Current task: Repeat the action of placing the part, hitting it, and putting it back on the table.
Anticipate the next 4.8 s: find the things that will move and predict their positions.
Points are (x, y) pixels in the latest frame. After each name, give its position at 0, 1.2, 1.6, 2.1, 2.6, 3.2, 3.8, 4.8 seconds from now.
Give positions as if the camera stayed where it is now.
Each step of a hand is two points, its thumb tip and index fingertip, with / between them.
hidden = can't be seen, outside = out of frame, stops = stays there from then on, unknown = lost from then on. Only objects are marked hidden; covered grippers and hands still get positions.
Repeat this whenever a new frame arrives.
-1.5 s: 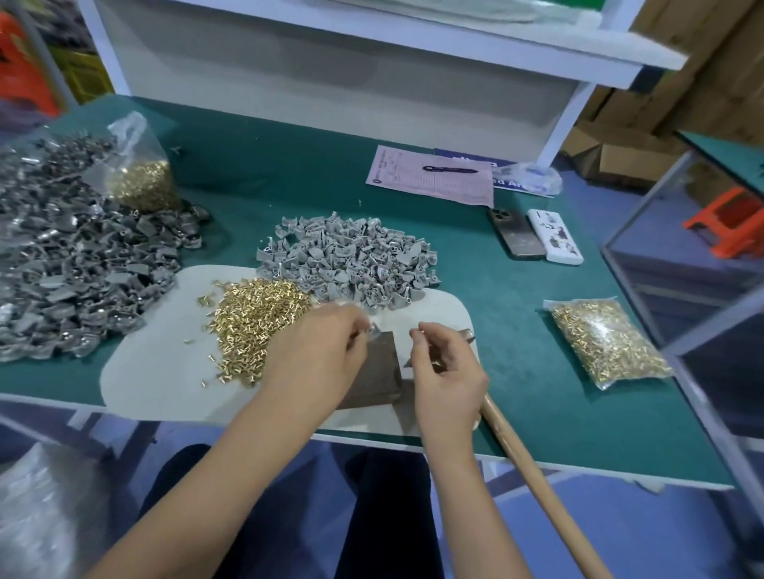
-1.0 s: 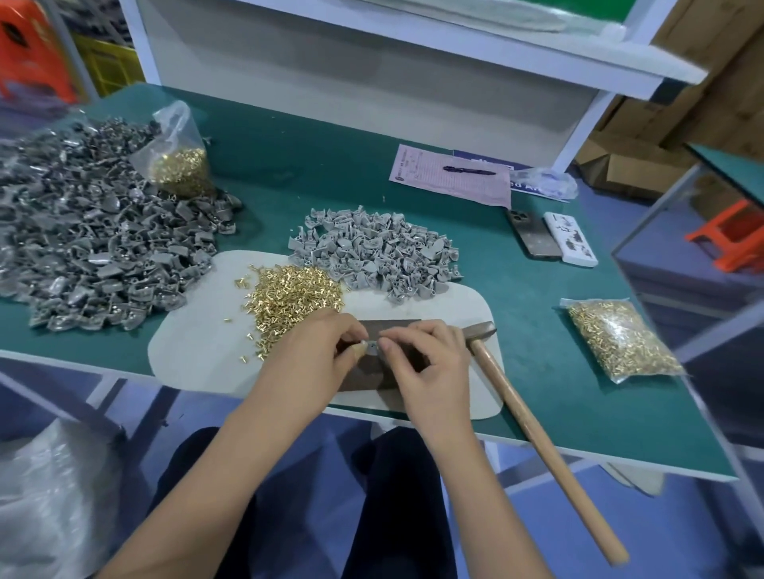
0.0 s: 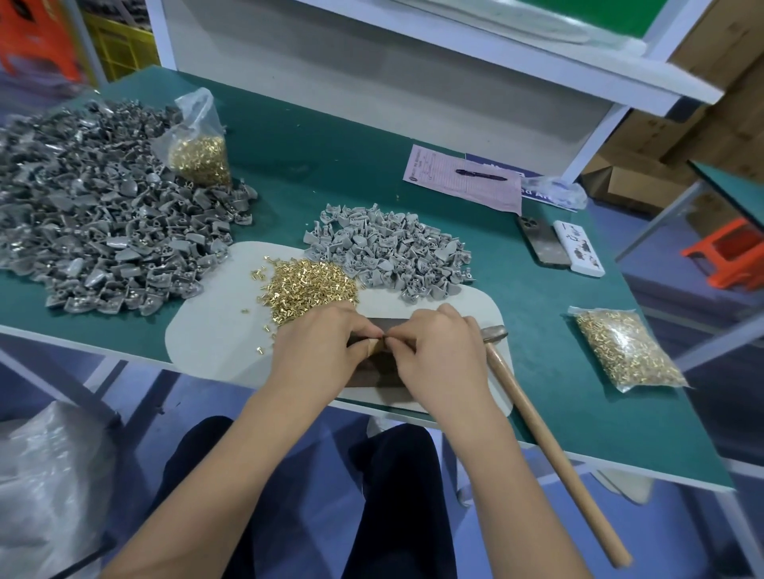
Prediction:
wooden-handled hammer: (548, 443) (547, 444) (539, 410) (526, 417) (521, 424) (516, 434) (569, 443) (514, 422)
small gray plastic part: (383, 340) (393, 347) (394, 348) (394, 349) (394, 351) (391, 352) (396, 349) (192, 330)
left hand: (379, 336)/(381, 330) (386, 340)/(381, 339) (387, 341)/(380, 340) (386, 341)/(385, 333) (389, 340)/(386, 334) (389, 339)/(385, 334) (385, 343)/(382, 343) (184, 336)/(179, 331)
right hand: (390, 332)/(383, 339) (487, 367)/(503, 364) (505, 338)/(487, 346) (453, 341)/(446, 332) (465, 344)/(454, 332) (450, 356)/(444, 337) (536, 400)/(523, 343) (199, 322)/(199, 326)

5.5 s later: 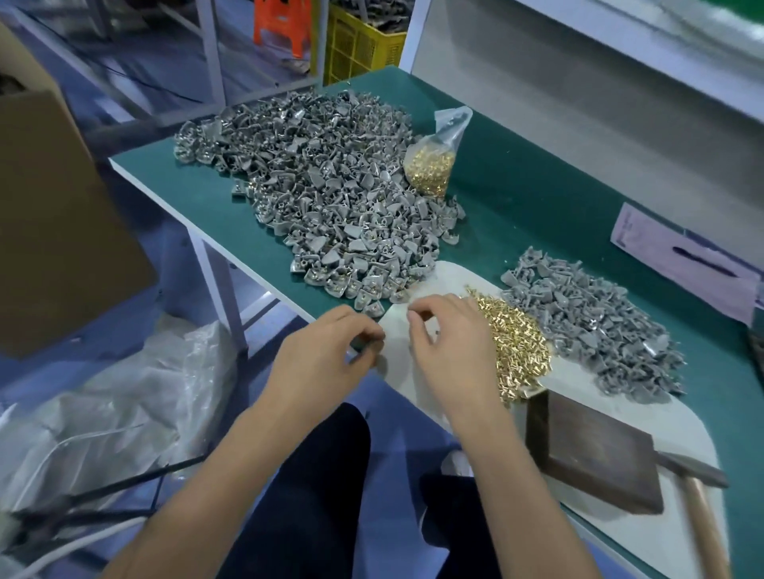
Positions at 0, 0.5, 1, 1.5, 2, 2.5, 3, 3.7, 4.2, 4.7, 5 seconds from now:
small gray plastic part: hidden hidden hidden hidden hidden (628, 387) (638, 412) (603, 445) (586, 447) stops
tiny brass rivet: hidden hidden (565, 379) (673, 430) (702, 461) (684, 463) (687, 455) (657, 471) (630, 452) (588, 443) hidden
left hand: (374, 342)/(380, 339) (443, 330)/(444, 316) (566, 381)/(561, 386) (676, 418)/(673, 437) (635, 392)/(618, 374) (624, 386)/(647, 378) (637, 414)/(642, 417) (614, 445)/(570, 460) (569, 440)/(596, 423) (585, 447)/(590, 447) (577, 443)/(590, 443)
right hand: (416, 313)/(411, 314) (549, 372)/(543, 366) (601, 392)/(616, 377) (675, 440)/(676, 432) (703, 466)/(700, 472) (681, 469)/(693, 465) (680, 463)/(697, 449) (655, 480)/(661, 474) (629, 455)/(633, 450) (595, 446)/(590, 442) (598, 437)/(585, 439)

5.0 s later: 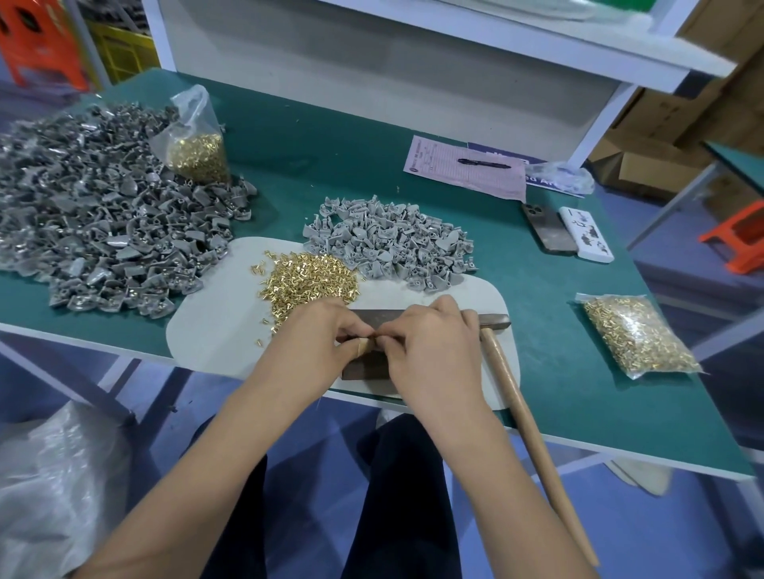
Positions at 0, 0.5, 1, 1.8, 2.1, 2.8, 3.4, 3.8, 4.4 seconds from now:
wooden-handled hammer: (534, 438) (534, 438) (535, 413) (514, 421) (506, 416) (518, 406) stops
small gray plastic part: (374, 339) (390, 340) (395, 341) (394, 341) (394, 341) (393, 338) (187, 338) (156, 319) (160, 317)
left hand: (369, 341)/(378, 336) (384, 336)/(379, 344) (389, 333)/(386, 336) (386, 331)/(382, 323) (384, 331)/(383, 327) (384, 330)/(386, 326) (181, 339)/(179, 334) (143, 341)/(138, 335) (272, 335)/(268, 336)
right hand: (381, 328)/(376, 335) (485, 336)/(510, 329) (461, 329)/(454, 321) (448, 336)/(443, 309) (444, 330)/(438, 303) (450, 340)/(433, 321) (199, 332)/(198, 335) (162, 311)/(162, 313) (375, 294)/(369, 292)

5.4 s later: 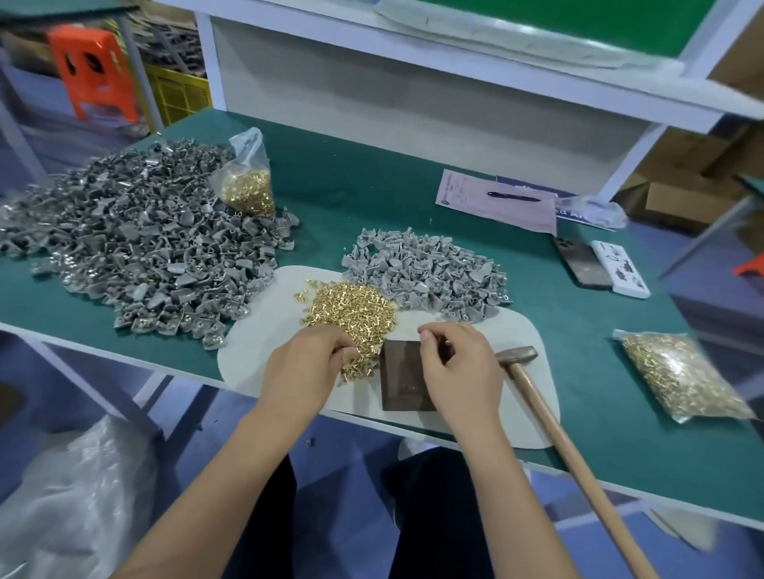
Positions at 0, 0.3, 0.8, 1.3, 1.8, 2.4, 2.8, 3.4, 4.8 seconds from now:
small gray plastic part: hidden hidden hidden (415, 300) (419, 324) (433, 377) stops
tiny brass rivet: hidden (394, 322) (435, 335) (449, 332) (464, 331) (460, 365) (435, 372) (431, 372) hidden
left hand: (352, 346)/(349, 354) (398, 320)/(380, 346) (442, 310)/(424, 348) (414, 300)/(413, 290) (425, 329)/(422, 322) (425, 387)/(426, 361) (426, 372)/(425, 369) stops
right hand: (428, 334)/(421, 332) (424, 337)/(423, 325) (437, 338)/(440, 339) (448, 335)/(452, 337) (464, 333)/(468, 334) (462, 371)/(462, 373) (439, 375)/(437, 374) (436, 376)/(434, 379) (434, 379)/(438, 384)

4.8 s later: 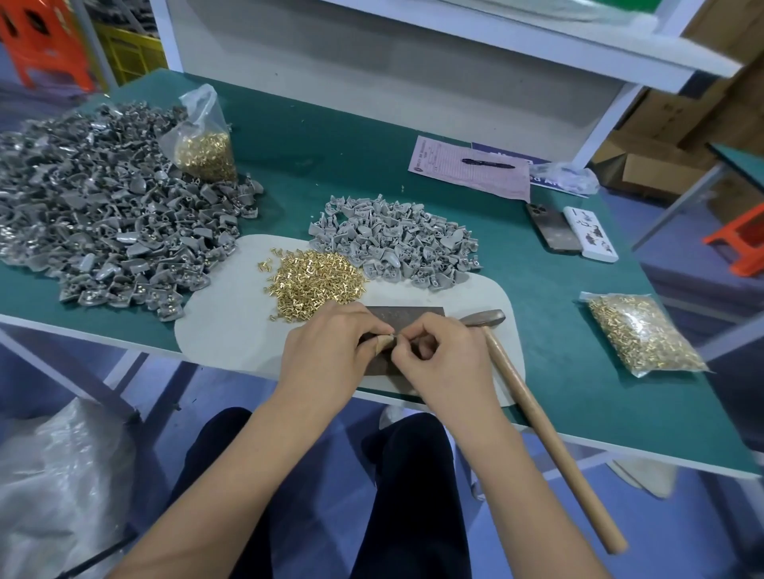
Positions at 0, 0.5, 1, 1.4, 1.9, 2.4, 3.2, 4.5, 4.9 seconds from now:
wooden-handled hammer: (544, 430) (577, 418) (535, 420) (515, 422) (515, 417) (506, 415) (521, 432) (579, 440) (554, 424)
small gray plastic part: (393, 340) (405, 341) (405, 343) (404, 342) (404, 343) (404, 342) (413, 342) (409, 332) (373, 323)
left hand: (389, 334)/(391, 331) (399, 331)/(398, 328) (401, 329)/(399, 325) (401, 330)/(398, 323) (401, 330)/(398, 323) (402, 328)/(400, 322) (405, 328)/(405, 330) (392, 334)/(394, 332) (357, 327)/(360, 323)
right hand: (399, 342)/(402, 347) (512, 344)/(516, 349) (476, 343)/(468, 320) (471, 344)/(462, 317) (476, 338)/(468, 309) (480, 348)/(473, 315) (469, 350)/(458, 323) (506, 343)/(506, 336) (436, 320)/(432, 312)

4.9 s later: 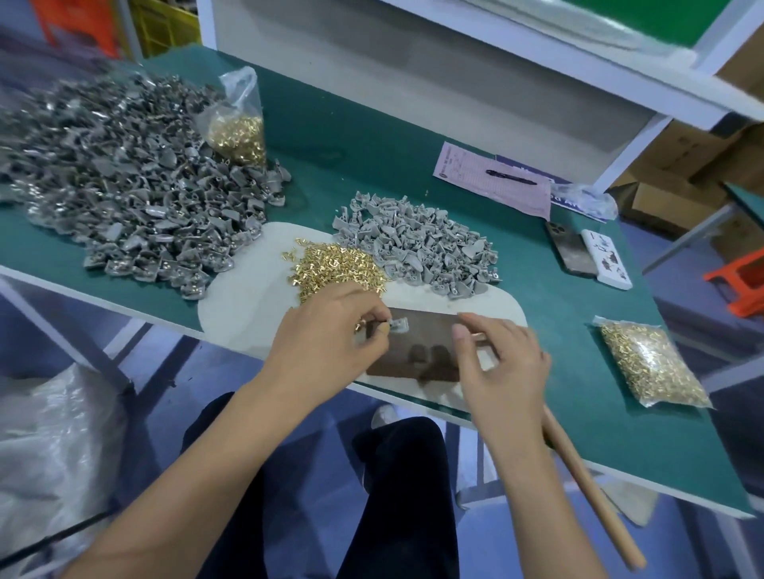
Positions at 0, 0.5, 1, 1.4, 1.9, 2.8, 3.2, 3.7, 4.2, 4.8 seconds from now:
small gray plastic part: (399, 325) (239, 303) (165, 258) (176, 244) hidden hidden hidden hidden hidden hidden
small gray plastic part: hidden hidden hidden hidden hidden hidden hidden hidden (446, 286) (443, 312)
tiny brass rivet: hidden hidden hidden hidden hidden hidden (413, 284) (448, 288) (476, 293) (471, 293)
left hand: (382, 327)/(385, 324) (231, 309)/(232, 300) (154, 261)/(156, 259) (160, 254)/(153, 254) (327, 350)/(317, 324) (330, 329)/(316, 334) (419, 281)/(400, 310) (454, 273)/(441, 302) (440, 285)/(444, 278) (432, 317)/(439, 311)
right hand: (460, 328)/(456, 320) (246, 295)/(249, 304) (175, 258)/(177, 264) (192, 233)/(186, 237) (372, 283)/(365, 281) (410, 302)/(403, 301) (426, 296)/(422, 285) (445, 294)/(447, 288) (484, 296)/(475, 294) (477, 295)/(467, 295)

